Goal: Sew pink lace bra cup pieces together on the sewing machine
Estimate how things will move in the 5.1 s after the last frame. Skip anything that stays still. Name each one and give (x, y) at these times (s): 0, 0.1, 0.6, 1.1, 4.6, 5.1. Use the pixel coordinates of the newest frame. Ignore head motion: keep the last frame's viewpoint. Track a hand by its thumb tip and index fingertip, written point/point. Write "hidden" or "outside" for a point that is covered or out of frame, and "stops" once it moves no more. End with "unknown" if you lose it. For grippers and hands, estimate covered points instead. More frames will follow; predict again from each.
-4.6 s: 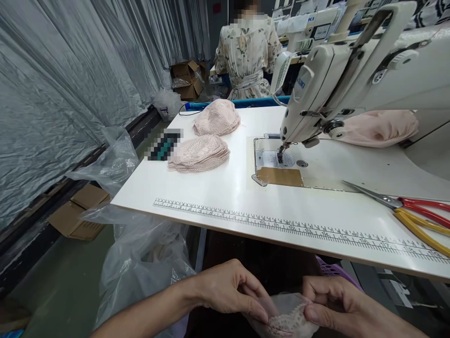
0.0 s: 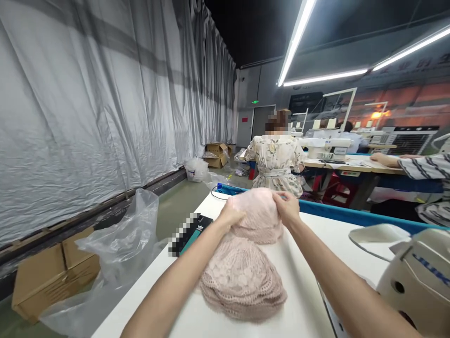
pink lace cup piece: (241, 270) (241, 270) (241, 270) (232, 274) (293, 320) (293, 320)
left hand: (249, 204)/(244, 200) (253, 209)/(246, 199) (259, 237)/(265, 231) (257, 296)/(253, 305) unknown
right hand: (272, 188)/(274, 186) (272, 197)/(274, 195) (265, 213)/(265, 211) (273, 299)/(273, 295) unknown

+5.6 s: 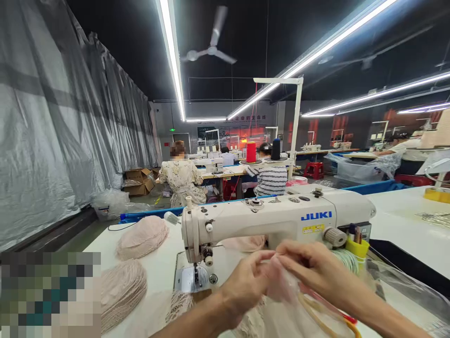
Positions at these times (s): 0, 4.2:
sheer pink lining piece: (283, 287) (275, 267)
left hand: (276, 259)/(280, 260) (263, 232)/(285, 251)
right hand: (276, 251)/(284, 268) (270, 227)/(272, 239)

